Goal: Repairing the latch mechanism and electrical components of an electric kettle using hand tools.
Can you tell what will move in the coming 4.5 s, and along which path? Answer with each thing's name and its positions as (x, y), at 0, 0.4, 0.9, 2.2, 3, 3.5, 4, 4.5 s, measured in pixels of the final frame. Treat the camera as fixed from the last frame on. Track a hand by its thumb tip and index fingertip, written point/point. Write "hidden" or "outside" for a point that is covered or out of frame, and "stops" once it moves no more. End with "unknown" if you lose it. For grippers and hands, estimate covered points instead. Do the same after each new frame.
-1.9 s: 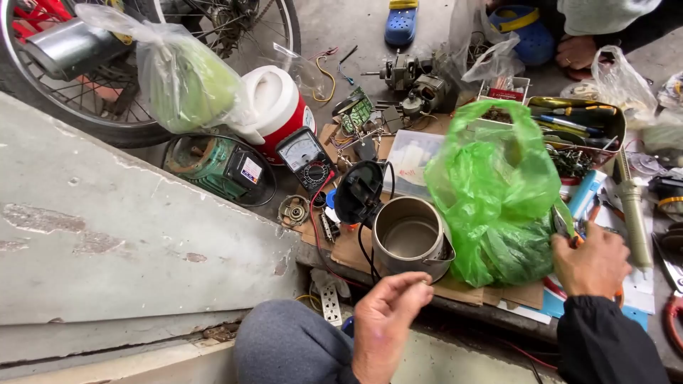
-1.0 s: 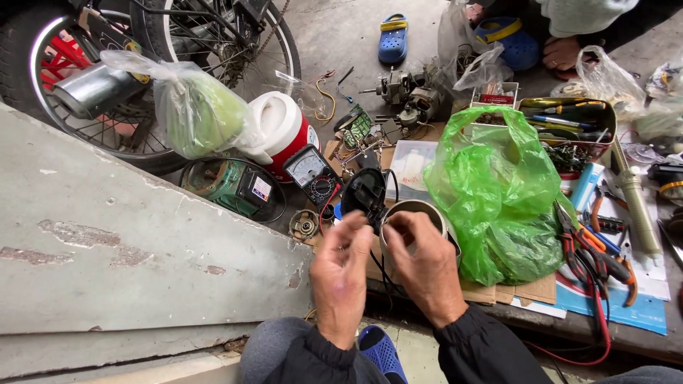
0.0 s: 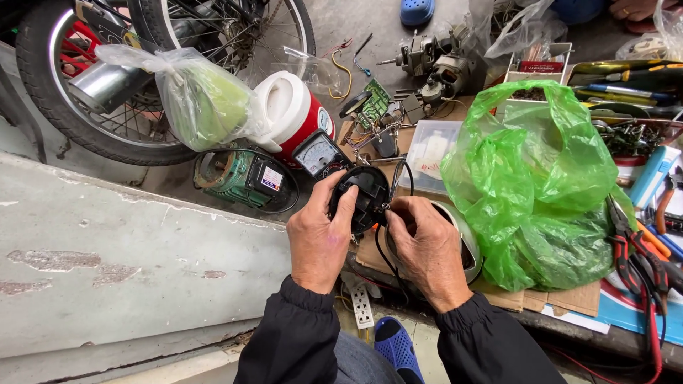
steel electric kettle with hinged black lid: (440, 233) (451, 230) (458, 237) (440, 237) (429, 237) (432, 237) (436, 237) (442, 235)
right hand: (388, 214)/(391, 206) (385, 209)/(383, 200) (378, 206)/(377, 200) (375, 211)/(373, 196) (375, 210)/(381, 178) (374, 213)/(384, 179) (380, 218)/(387, 184) (374, 217)/(385, 199)

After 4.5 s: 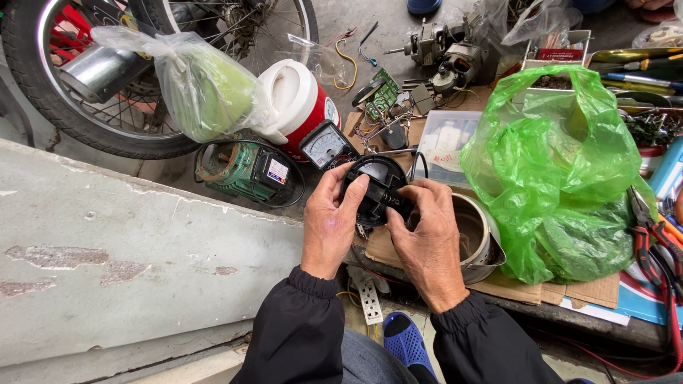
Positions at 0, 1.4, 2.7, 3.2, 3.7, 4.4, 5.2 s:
steel electric kettle with hinged black lid: (465, 229) (464, 229) (463, 231) (462, 230) (466, 230) (429, 244) (429, 244)
small metal coil spring: (392, 199) hidden hidden hidden hidden (444, 302) (452, 333)
left hand: (367, 179)/(359, 166) (366, 182)/(360, 163) (360, 182)/(357, 166) (366, 183)/(357, 165) (358, 185)/(350, 165) (432, 327)/(437, 298) (438, 351)/(447, 327)
right hand: (389, 212)/(400, 194) (390, 204)/(393, 196) (388, 205)/(392, 196) (388, 204)/(389, 196) (398, 201)/(397, 194) (453, 328)/(457, 303) (468, 364)/(468, 332)

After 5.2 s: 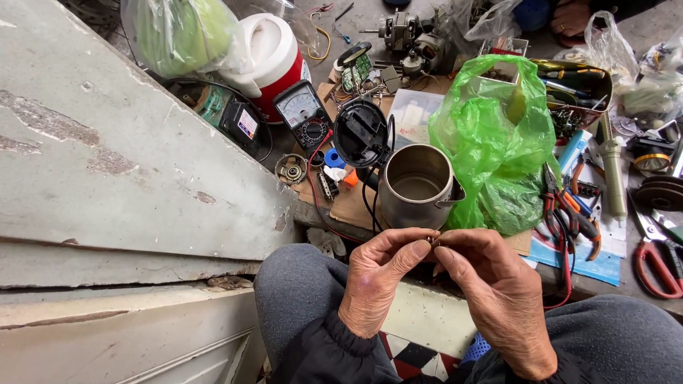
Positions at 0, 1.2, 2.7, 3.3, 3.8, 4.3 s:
small metal coil spring: (432, 240) (438, 250) (431, 255) (429, 256) (427, 252) (425, 247)
left hand: (423, 251)/(429, 235) (427, 261)/(432, 250) (421, 266)/(418, 256) (418, 266)/(416, 256) (415, 264)/(413, 252) (418, 266)/(411, 243)
right hand: (443, 263)/(443, 240) (444, 270)/(442, 253) (446, 264)/(442, 247) (447, 268)/(441, 250) (431, 275)/(428, 245) (440, 268)/(440, 241)

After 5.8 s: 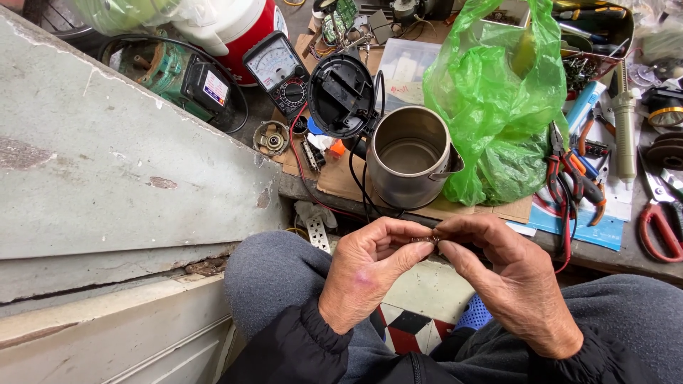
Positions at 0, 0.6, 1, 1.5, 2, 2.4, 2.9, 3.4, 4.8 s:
small metal coil spring: (425, 239) (433, 246) (437, 249) (432, 242) (431, 229) (431, 237) (435, 234) (436, 235) (430, 234)
right hand: (445, 259)/(439, 230) (441, 260)/(442, 245) (447, 264)/(451, 253) (448, 258)/(450, 233) (449, 255)/(455, 212) (450, 247)/(440, 232) (444, 256)/(442, 226) stops

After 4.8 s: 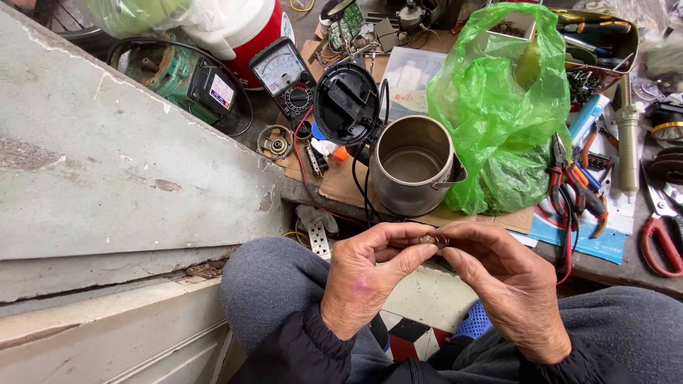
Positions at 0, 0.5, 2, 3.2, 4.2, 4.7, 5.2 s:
steel electric kettle with hinged black lid: (413, 160) (413, 160) (397, 163) (453, 155) stops
small metal coil spring: (434, 240) (434, 233) (381, 110) hidden hidden hidden hidden
left hand: (428, 258)/(428, 233) (416, 240)/(426, 230) (327, 78)/(328, 57) (347, 95)/(337, 73) stops
right hand: (451, 262)/(448, 234) (449, 255)/(450, 237) (386, 120)/(388, 109) (381, 133)/(388, 128) (380, 123)/(378, 123) (380, 122)/(376, 124) (376, 123)/(371, 119)

